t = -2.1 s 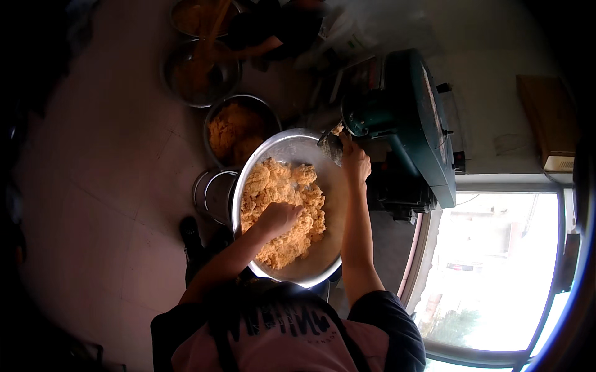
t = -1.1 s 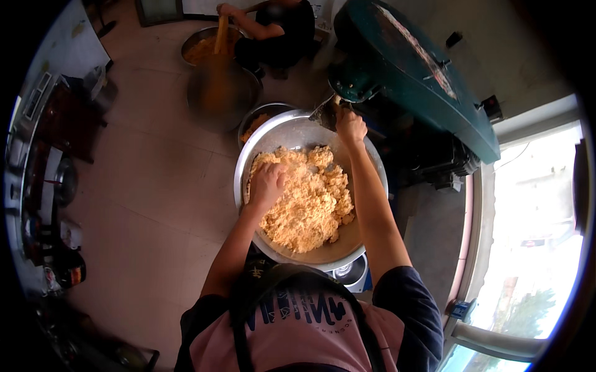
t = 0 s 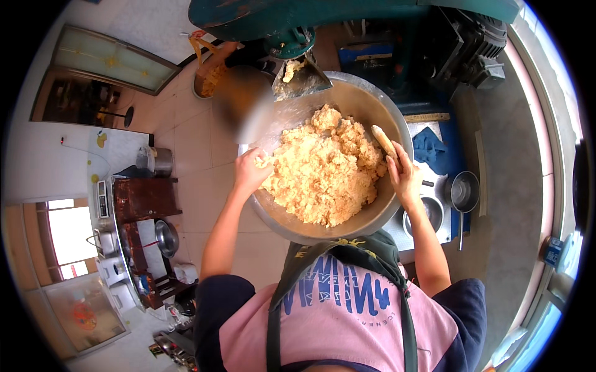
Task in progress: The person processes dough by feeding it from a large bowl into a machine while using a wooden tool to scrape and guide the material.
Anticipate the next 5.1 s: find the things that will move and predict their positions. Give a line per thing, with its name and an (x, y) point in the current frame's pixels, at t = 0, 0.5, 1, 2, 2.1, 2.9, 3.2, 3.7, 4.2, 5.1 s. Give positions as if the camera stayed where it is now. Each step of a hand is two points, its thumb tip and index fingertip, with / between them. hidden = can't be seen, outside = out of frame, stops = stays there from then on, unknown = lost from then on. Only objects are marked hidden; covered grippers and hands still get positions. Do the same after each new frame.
wooden stick: (384, 140) (383, 141) (383, 140) (382, 138) (382, 139) (381, 140) (379, 140) (380, 138) (382, 139) (367, 129)
handful of yellow dough: hidden hidden hidden hidden hidden hidden hidden (270, 176) (286, 79) (301, 69)
left hand: (268, 165)/(262, 161) (315, 188)/(302, 147) (298, 177)/(293, 159) (294, 202)/(274, 154) (296, 200)/(277, 153) (312, 213)/(323, 193) (304, 208)/(316, 195) (274, 180)/(270, 165) (290, 84)/(275, 77) (321, 101)/(303, 69)
right hand: (390, 158)/(395, 142) (390, 159)/(395, 143) (388, 158)/(395, 141) (390, 156)/(394, 140) (389, 156)/(394, 140) (389, 156)/(393, 140) (387, 157)/(392, 141) (386, 155)/(392, 140) (389, 156)/(395, 140) (377, 143)/(380, 127)

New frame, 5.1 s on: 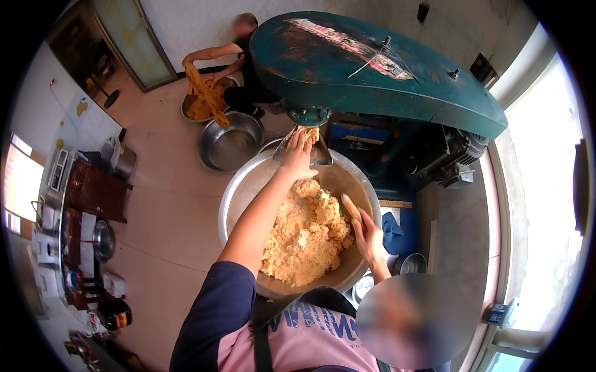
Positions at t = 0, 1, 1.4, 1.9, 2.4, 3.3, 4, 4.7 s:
wooden stick: (351, 207) (323, 138) (319, 138) (327, 134) (314, 141) (319, 138) (324, 135) (318, 139)
left hand: (315, 170)/(310, 136) (283, 213)/(281, 213) (287, 217)/(285, 217) (284, 216)/(282, 218) (288, 217)/(286, 216) (287, 216)/(285, 216) (292, 217)/(290, 216) (286, 217)/(284, 216)
right hand: (356, 221)/(362, 208) (319, 141)/(324, 143) (320, 146)/(316, 139) (326, 140)/(326, 136) (315, 144)/(317, 140) (319, 143)/(326, 139) (319, 139)/(326, 140) (314, 142)/(319, 140)

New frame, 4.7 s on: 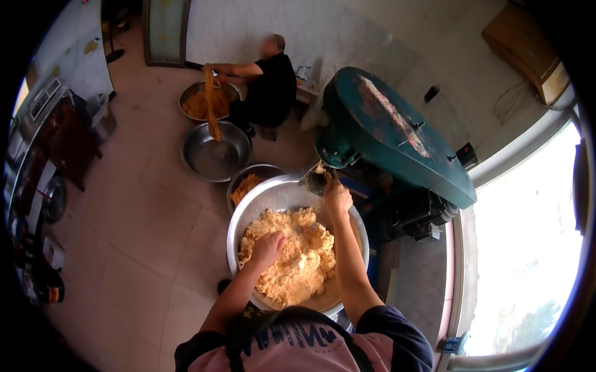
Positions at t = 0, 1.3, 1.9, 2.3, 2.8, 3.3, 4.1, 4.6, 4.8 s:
wooden stick: (329, 178) (350, 257) (350, 254) (349, 255) (350, 255) (349, 254) stops
handful of yellow dough: hidden hidden hidden hidden hidden (282, 245) (332, 184) (320, 176) (323, 174)
left hand: (284, 240)/(281, 238) (284, 221)/(268, 214) (278, 228)/(271, 219) (288, 287)/(288, 259) (296, 263)/(286, 234) (286, 255)/(285, 239) (339, 177)/(331, 164) (317, 198)/(321, 198) (319, 195)/(326, 192)
right hand: (325, 179)/(328, 178) (348, 269)/(357, 261) stops

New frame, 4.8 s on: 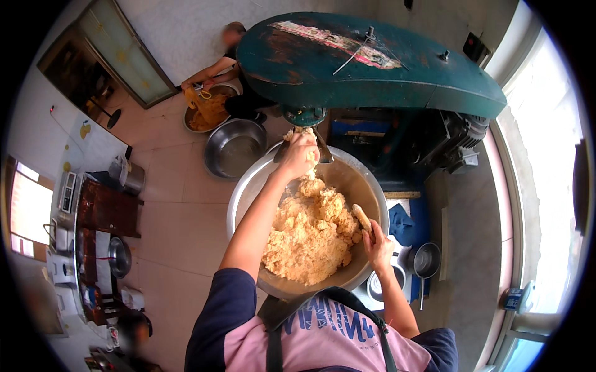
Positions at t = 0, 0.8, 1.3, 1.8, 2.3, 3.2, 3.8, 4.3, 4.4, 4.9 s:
wooden stick: (362, 218) (316, 147) (315, 146) (317, 139) (315, 135) (318, 138) (303, 150) (322, 144) (324, 134) (317, 135)
handful of yellow dough: (304, 139) (307, 137) (305, 138) (307, 139) (312, 128) (311, 135) (299, 137) (310, 135) (316, 129) hidden
left hand: (310, 161)/(316, 155) (306, 163)/(301, 145) (279, 217)/(280, 212) (285, 208)/(284, 209) (292, 210)/(290, 212) (294, 213)/(292, 215) (297, 216)/(295, 218) (298, 215)/(297, 216) (301, 215)/(299, 217) (292, 215)/(289, 214)
right hand: (366, 232)/(372, 220) (313, 146)/(319, 147) (320, 150)/(313, 136) (314, 140)/(310, 131) (312, 137)/(316, 136) (323, 141)/(315, 126) (306, 150)/(305, 145) (322, 143)/(327, 141) (326, 140)/(329, 140) (313, 141)/(323, 142)

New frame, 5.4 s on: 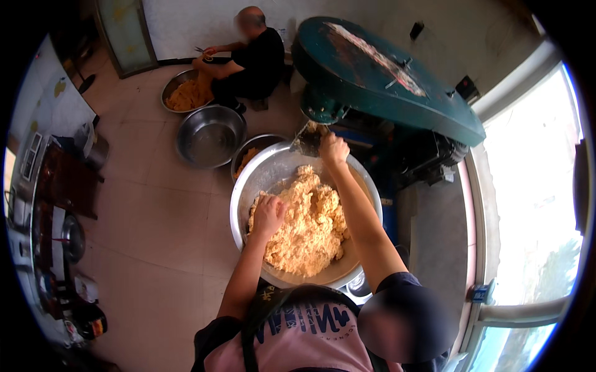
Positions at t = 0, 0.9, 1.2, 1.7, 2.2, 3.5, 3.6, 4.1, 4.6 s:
wooden stick: (324, 133) (355, 224) (353, 223) (348, 221) (353, 218) (317, 149) (315, 150) (317, 137) (315, 149)
handful of yellow dough: hidden hidden hidden (322, 203) (318, 209) (300, 145) (299, 146) (307, 136) (309, 136)
left hand: (285, 204)/(278, 202) (309, 183)/(298, 172) (305, 184)/(303, 178) (323, 221)/(325, 189) (320, 216)/(317, 198) (304, 150)/(302, 151) (301, 152)/(299, 155) (293, 217)/(275, 196) (309, 160)/(303, 138)
right hand: (320, 138)/(328, 140) (355, 233)/(361, 236) (354, 232)/(360, 235) (351, 231)/(357, 233) (354, 229)/(359, 231) (317, 161)/(314, 145) (314, 161)/(313, 145) (318, 143)/(317, 134) (319, 157)/(314, 149)

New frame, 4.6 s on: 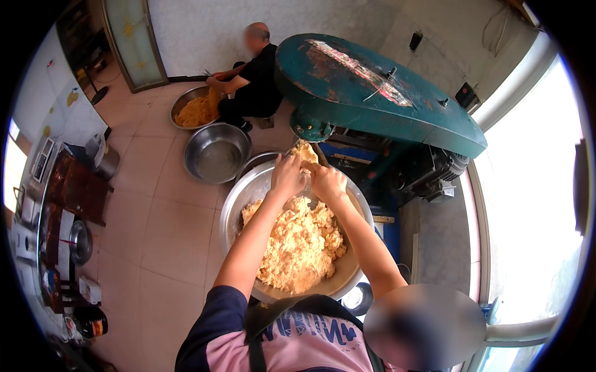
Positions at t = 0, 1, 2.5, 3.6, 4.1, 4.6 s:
wooden stick: (309, 166) (321, 155) (303, 159) (320, 149) (315, 147) (321, 146)
handful of yellow dough: (304, 153) (307, 150) (304, 147) (315, 148) hidden hidden
left hand: (304, 177)/(299, 156) (261, 213)/(258, 205) (276, 214)/(270, 213) (280, 216)/(274, 216) (279, 217)/(275, 216) (282, 216)/(279, 209)
right hand: (312, 175)/(308, 166) (320, 159)/(322, 159) (307, 160)/(310, 160) (321, 153)/(314, 140) (313, 151)/(314, 141) (325, 150)/(325, 146)

